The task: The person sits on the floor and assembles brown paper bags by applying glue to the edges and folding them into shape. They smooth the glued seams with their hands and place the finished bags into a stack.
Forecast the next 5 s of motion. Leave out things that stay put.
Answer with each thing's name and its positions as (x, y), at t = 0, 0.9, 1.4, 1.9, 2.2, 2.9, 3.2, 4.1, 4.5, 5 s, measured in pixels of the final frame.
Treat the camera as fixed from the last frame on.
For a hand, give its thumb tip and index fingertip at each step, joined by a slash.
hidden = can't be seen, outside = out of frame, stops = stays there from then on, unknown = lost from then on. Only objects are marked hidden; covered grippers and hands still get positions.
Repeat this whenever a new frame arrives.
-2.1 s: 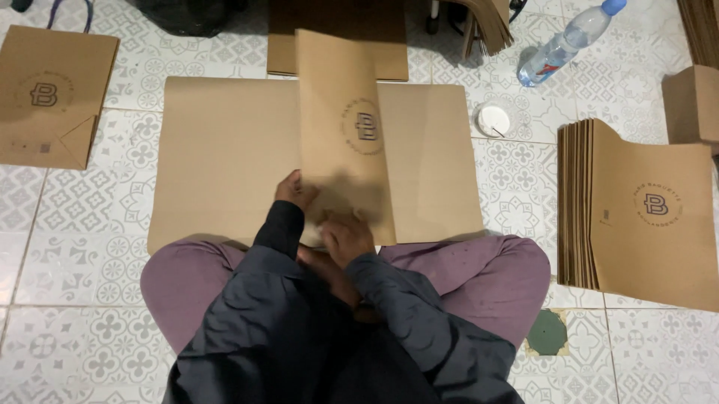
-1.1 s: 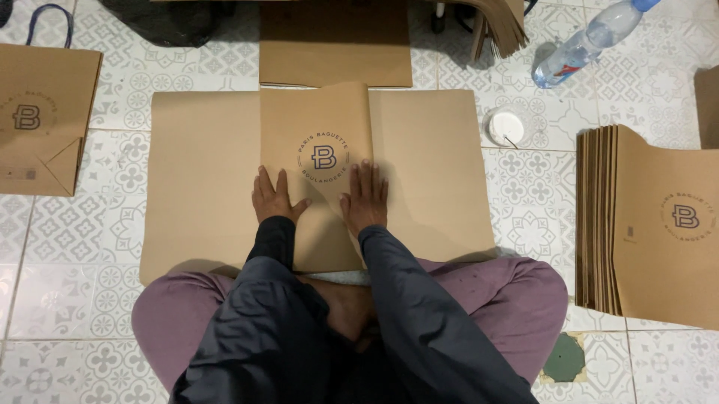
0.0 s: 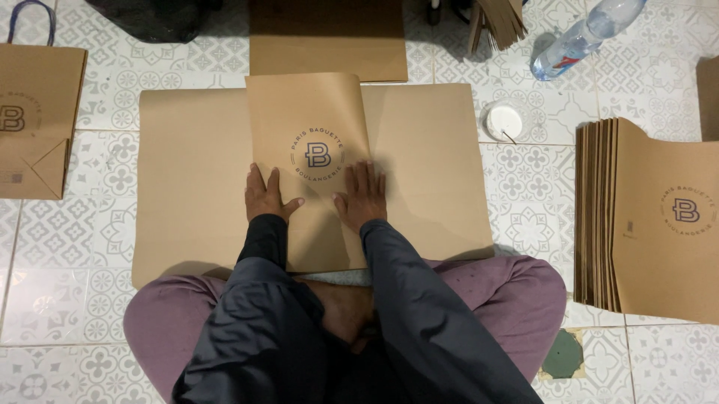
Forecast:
brown paper bag sheet with logo: (311, 176) (319, 195) (357, 219) (349, 224) (348, 226) (349, 227) (350, 230) (353, 229) (349, 223) (343, 217)
left hand: (304, 201)/(274, 169) (309, 195)/(281, 166) (349, 195)/(333, 155) (345, 201)/(330, 155) (340, 203)/(327, 156) (346, 198)/(332, 154) (346, 199)/(333, 148) (343, 196)/(334, 147) (333, 221)/(325, 178) (331, 236)/(313, 195)
right hand: (333, 195)/(348, 166) (363, 204)/(369, 178) (416, 228)/(423, 209) (400, 171)/(412, 144) (398, 171)/(410, 147) (399, 173)/(415, 149) (404, 170)/(417, 150) (417, 220)/(424, 193) (417, 221)/(425, 194) (415, 211)/(423, 182)

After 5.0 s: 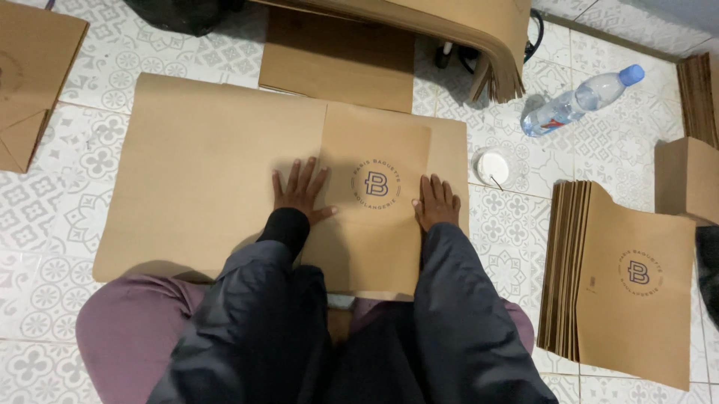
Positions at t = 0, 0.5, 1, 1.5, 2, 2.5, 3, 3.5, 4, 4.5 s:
brown paper bag sheet with logo: (348, 196) (348, 197) (345, 198) (344, 199) (344, 189) (341, 180) (333, 174) stops
left hand: (337, 210)/(326, 170) (337, 211)/(325, 170) (337, 211)/(322, 170) (337, 209)/(322, 170) (334, 212)/(324, 182) (340, 228)/(334, 193) (240, 183)/(211, 165) (229, 167)/(207, 159) (218, 169)/(213, 161) (239, 176)/(234, 158)
right hand: (414, 201)/(424, 177) (415, 226)/(420, 201) (411, 282)/(415, 262) (402, 281)/(408, 284) (409, 264)/(414, 263) (420, 248)/(427, 238) (316, 257)/(315, 233) (318, 258)/(317, 235) (314, 258)/(314, 234) (312, 257)/(312, 233)

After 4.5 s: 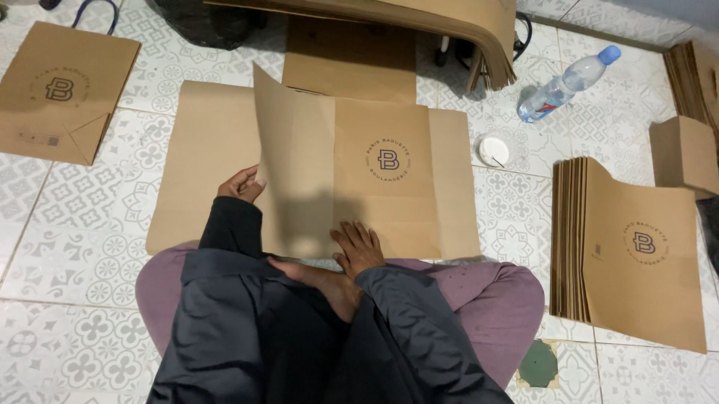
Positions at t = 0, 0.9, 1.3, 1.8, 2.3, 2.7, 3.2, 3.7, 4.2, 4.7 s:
brown paper bag sheet with logo: (348, 174) (354, 188) (350, 197) (351, 199) (353, 199) (363, 203) (371, 201) stops
left hand: (263, 180)/(259, 165) (262, 202)/(289, 203) (257, 171)/(272, 183) (251, 159)/(280, 158) (266, 157)/(280, 154) (317, 183)/(298, 165) (332, 179)/(310, 148) (332, 152)/(315, 123) (335, 153)/(318, 126) (338, 154)/(319, 127)
right hand: (332, 253)/(331, 231) (321, 232)/(324, 221) (309, 223)/(301, 198) (303, 232)/(294, 196) (301, 232)/(297, 200) (332, 201)/(333, 194) (347, 216)/(351, 194) (347, 220)/(346, 197) stops

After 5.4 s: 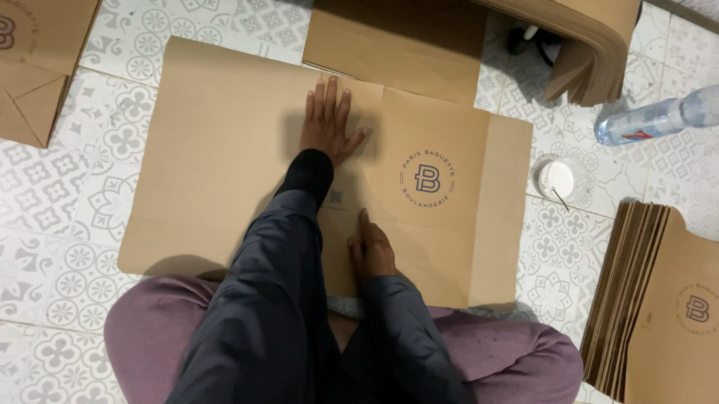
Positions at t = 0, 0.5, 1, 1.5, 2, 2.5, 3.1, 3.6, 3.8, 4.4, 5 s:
left hand: (368, 130)/(348, 91) (369, 127)/(350, 88) (370, 126)/(351, 87) (369, 126)/(352, 87) (356, 124)/(346, 89) (355, 148)/(332, 112) (349, 178)/(325, 142) (348, 187)/(323, 149) (342, 204)/(320, 165) (342, 225)/(319, 179) (346, 226)/(318, 181)
right hand: (350, 239)/(363, 211) (351, 244)/(362, 214) (348, 247)/(357, 219) (345, 244)/(355, 218) (344, 246)/(354, 218) (343, 244)/(353, 216) (339, 256)/(351, 222) (338, 261)/(352, 225) (341, 261)/(353, 225) (352, 268)/(358, 219) (353, 269)/(358, 216)

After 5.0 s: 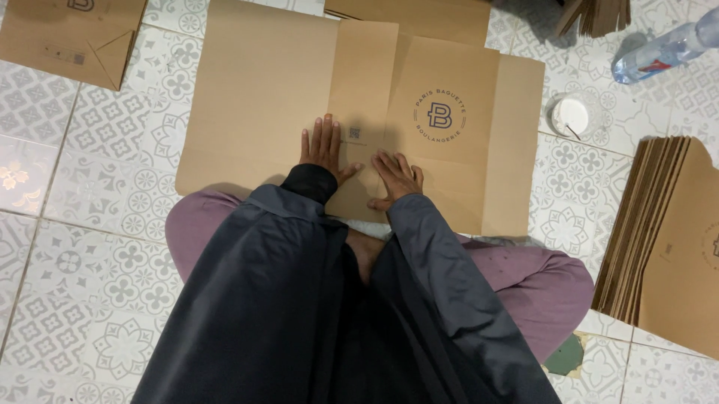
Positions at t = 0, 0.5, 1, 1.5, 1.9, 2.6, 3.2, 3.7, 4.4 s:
left hand: (362, 166)/(337, 125) (366, 172)/(339, 125) (368, 177)/(351, 126) (372, 179)/(355, 127) (372, 180)/(357, 128) (333, 161)/(336, 131) (320, 169)/(329, 137) (325, 206)/(329, 150) (322, 213)/(331, 148)

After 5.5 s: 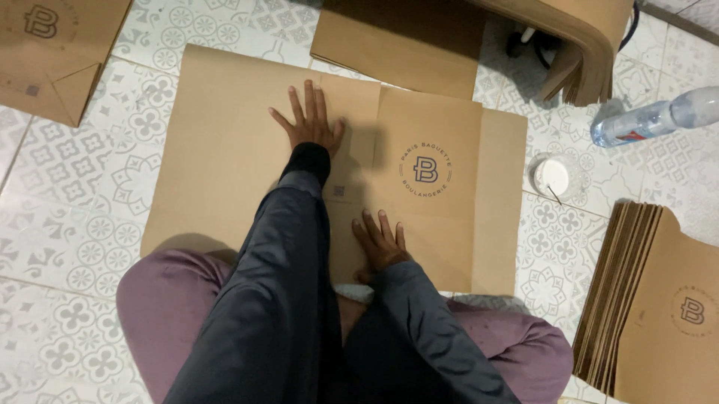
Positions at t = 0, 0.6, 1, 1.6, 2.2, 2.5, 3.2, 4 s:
brown paper bag sheet with logo: (395, 183) (396, 178) (390, 167) (397, 172) (364, 160) (362, 161) (362, 179) (351, 176)
thin glue brush: (555, 195) (555, 195) (550, 176) (558, 170) (553, 172) (563, 174) (403, 114) (391, 113)
left hand: (339, 120)/(318, 90) (364, 202)/(345, 157) (365, 223)/(350, 173) (319, 183)/(339, 161) (239, 166)/(239, 134) (229, 156)/(221, 131) (333, 214)/(333, 184) (335, 226)/(331, 199)
right hand: (357, 277)/(352, 223) (362, 255)/(364, 209) (540, 173)/(558, 172) (564, 177)/(563, 173) (567, 178)/(554, 180) (574, 188)/(572, 180) (424, 119)/(420, 118) (412, 116)/(405, 115)

